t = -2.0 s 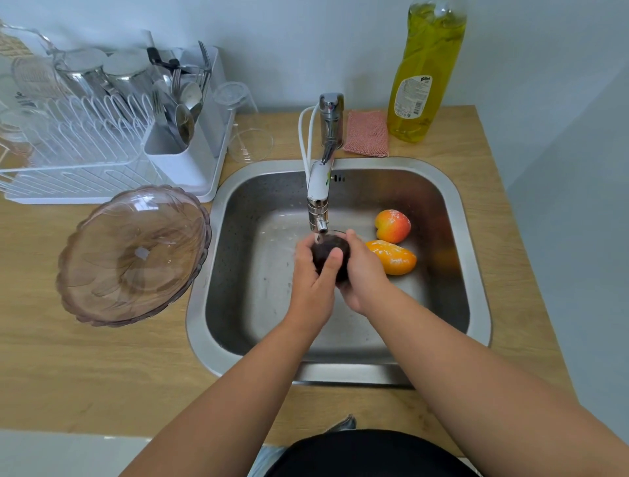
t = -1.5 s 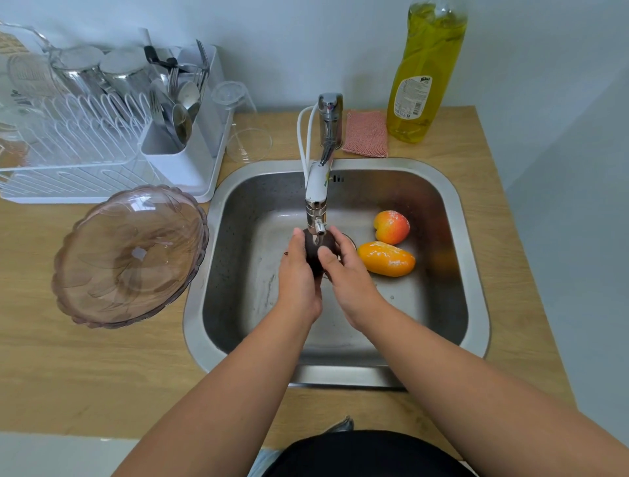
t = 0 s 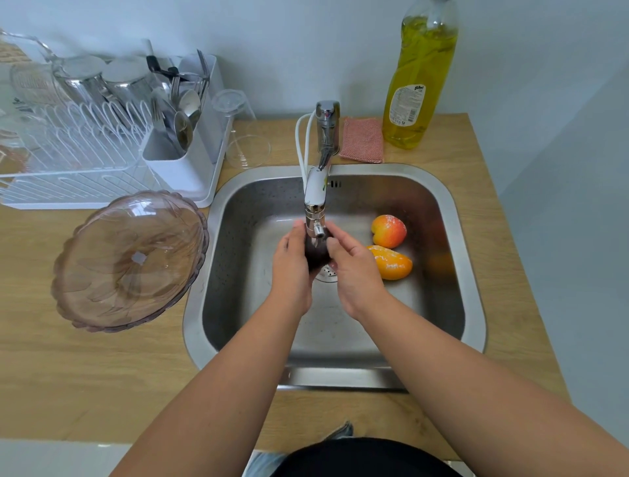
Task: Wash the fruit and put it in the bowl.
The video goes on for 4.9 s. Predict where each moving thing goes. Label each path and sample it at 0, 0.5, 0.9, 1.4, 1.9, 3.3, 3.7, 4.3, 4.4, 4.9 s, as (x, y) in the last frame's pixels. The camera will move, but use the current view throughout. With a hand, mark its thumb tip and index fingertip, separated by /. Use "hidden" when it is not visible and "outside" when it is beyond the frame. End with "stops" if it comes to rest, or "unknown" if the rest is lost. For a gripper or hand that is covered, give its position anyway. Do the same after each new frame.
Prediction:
dark purple plum: (316, 249) (311, 252) (309, 250) (317, 260) (321, 259) (280, 280) (269, 290) (257, 279) (240, 273) (142, 226)
left hand: (301, 227)/(313, 229) (289, 237)/(307, 238) (289, 237)/(311, 237) (309, 251)/(303, 230) (315, 247)/(320, 236) (277, 295)/(263, 267) (270, 310)/(252, 275) (254, 301)/(239, 262) (235, 293)/(219, 253) (132, 249)/(113, 214)
right hand: (326, 244)/(322, 226) (319, 248)/(314, 230) (316, 243)/(313, 228) (319, 240)/(310, 239) (328, 233)/(310, 239) (293, 286)/(295, 263) (287, 298)/(284, 275) (273, 292)/(266, 264) (256, 285)/(250, 255) (153, 239)/(150, 210)

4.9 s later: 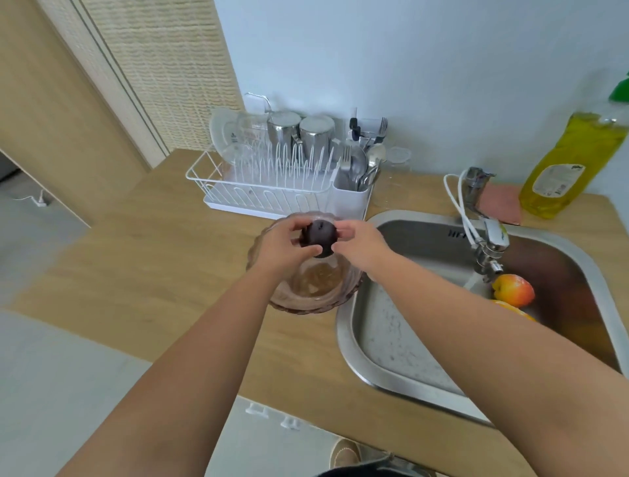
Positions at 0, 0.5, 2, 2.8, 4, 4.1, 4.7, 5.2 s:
dark purple plum: (319, 237) (311, 242) (300, 240) stops
yellow-orange mango: (513, 310) (513, 310) (509, 315) (463, 303) (463, 307) (461, 306) (461, 306) (455, 304)
left hand: (321, 252)/(314, 224) (314, 257)/(305, 229) (484, 301)/(491, 310) (451, 287)/(460, 292) (450, 275)/(458, 283) (447, 278)/(436, 277) (452, 291)/(452, 277) (448, 277)/(443, 271)
right hand: (335, 248)/(332, 227) (325, 254)/(323, 242) (542, 318)/(530, 318) (458, 305)/(476, 288) (490, 284)/(483, 290) (487, 286)/(481, 287) (478, 286)/(467, 293) (473, 291)/(469, 288)

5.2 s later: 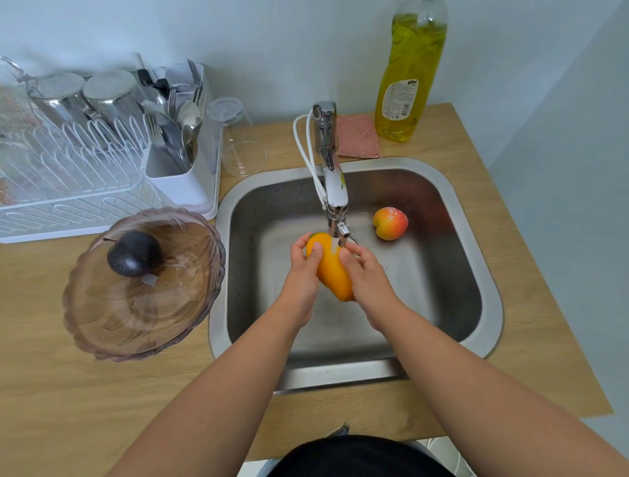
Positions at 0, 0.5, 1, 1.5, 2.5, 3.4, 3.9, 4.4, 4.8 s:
yellow-orange mango: (331, 266) (339, 264) (343, 264) (333, 259) (330, 260) (332, 259) (327, 257) (318, 258) (299, 282)
left hand: (316, 241)/(313, 234) (320, 243)/(321, 245) (341, 260)/(336, 244) (337, 252)/(313, 234) (310, 231)/(315, 225) (313, 231)/(318, 230) (307, 236)/(308, 233) (300, 252)/(293, 239) (287, 281)/(274, 253)
right hand: (342, 249)/(342, 243) (348, 259)/(349, 239) (361, 243)/(363, 233) (348, 251)/(346, 242) (335, 254)/(331, 240) (341, 252)/(340, 239) (324, 276)/(336, 234) (325, 289)/(341, 266) (318, 312)/(311, 291)

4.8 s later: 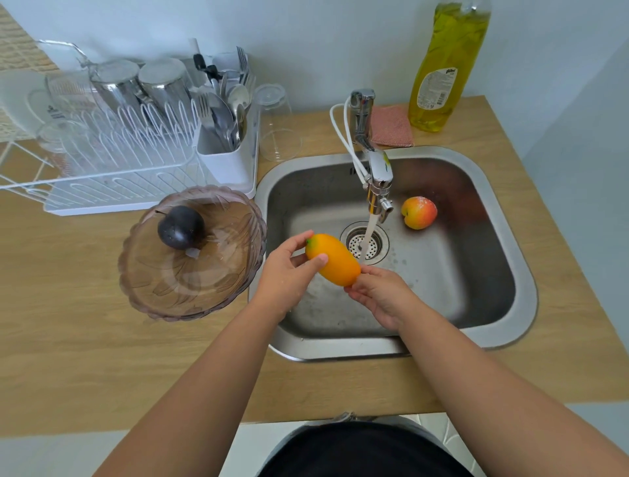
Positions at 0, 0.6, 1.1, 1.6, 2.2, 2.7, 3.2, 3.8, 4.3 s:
yellow-orange mango: (333, 260) (302, 241) (216, 243) (222, 239) (229, 238) stops
red and yellow peach: (419, 212) (419, 212) (419, 212) (419, 212) (419, 212) (419, 212) (420, 212) (394, 228) (378, 240)
left hand: (325, 255)/(312, 230) (292, 257)/(273, 225) (231, 268)/(188, 245) (235, 256)/(203, 251) (308, 221)/(306, 211) (385, 226)/(389, 227) (402, 217)/(410, 216) (380, 209)/(384, 214) (358, 222)/(371, 228)
right hand: (351, 288)/(344, 269) (329, 257)/(331, 232) (222, 222)/(215, 202) (215, 217)/(206, 204) (351, 255)/(336, 251) (434, 227)/(427, 229) (434, 215)/(441, 209) (419, 228)/(415, 222) (374, 232)/(379, 215)

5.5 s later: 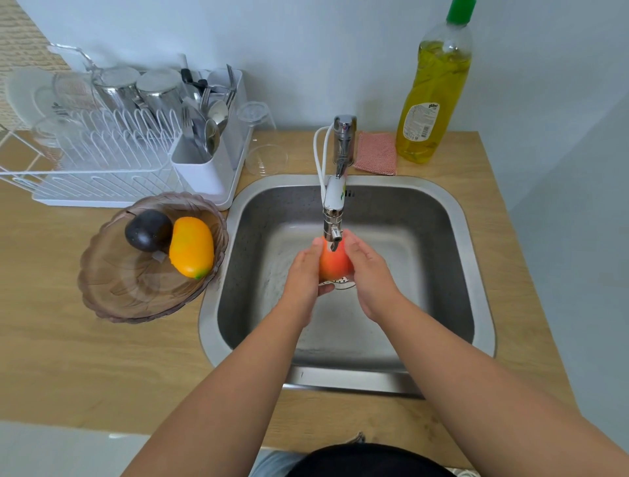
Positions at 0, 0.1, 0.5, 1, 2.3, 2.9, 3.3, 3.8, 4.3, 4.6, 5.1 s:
red and yellow peach: (335, 259) (337, 259) (337, 260) (335, 258) (333, 260) (336, 265) (337, 267) (325, 267) (329, 276) (325, 291) (325, 294)
left hand: (316, 238)/(327, 247) (319, 245)/(330, 246) (320, 242)/(332, 243) (325, 242)/(328, 244) (320, 241)/(325, 242) (311, 246)/(329, 251) (327, 250)/(333, 256) (298, 243)/(313, 251) (319, 267)/(319, 267) (306, 289)/(312, 282) (301, 288)/(308, 285)
right hand: (344, 236)/(339, 232) (357, 243)/(345, 236) (340, 261)/(344, 242) (343, 243)/(340, 238) (340, 263)/(339, 241) (349, 251)/(337, 253) (349, 245)/(339, 249) (329, 274)/(341, 248) (341, 297)/(334, 263) (336, 308)/(339, 281) (337, 310)/(338, 282)

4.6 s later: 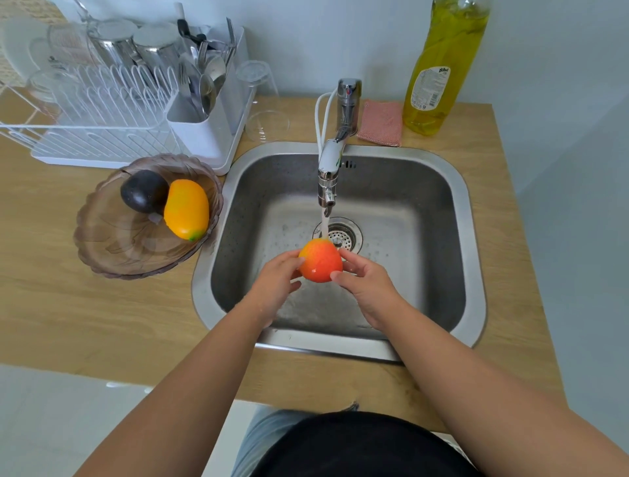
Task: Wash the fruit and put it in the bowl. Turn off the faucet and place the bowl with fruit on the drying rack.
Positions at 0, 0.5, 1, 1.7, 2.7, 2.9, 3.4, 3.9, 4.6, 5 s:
red and yellow peach: (320, 260) (319, 263) (285, 264) (111, 218) (119, 233) (116, 234) (130, 242) hidden hidden hidden
left hand: (301, 257)/(308, 252) (296, 256)/(304, 254) (267, 253)/(272, 255) (115, 224)/(110, 195) (136, 249)/(131, 213) (135, 247)/(127, 205) (211, 172)/(215, 150) (324, 104)/(334, 99) (356, 81)/(359, 75) (360, 87)/(365, 79)
right hand: (330, 277)/(336, 251) (331, 279)/(334, 251) (305, 279)/(309, 264) (136, 237)/(144, 189) (142, 245)/(144, 202) (145, 238)/(142, 194) (249, 186)/(237, 152) (332, 164)/(329, 135) (332, 160)/(323, 139) (339, 161)/(330, 138)

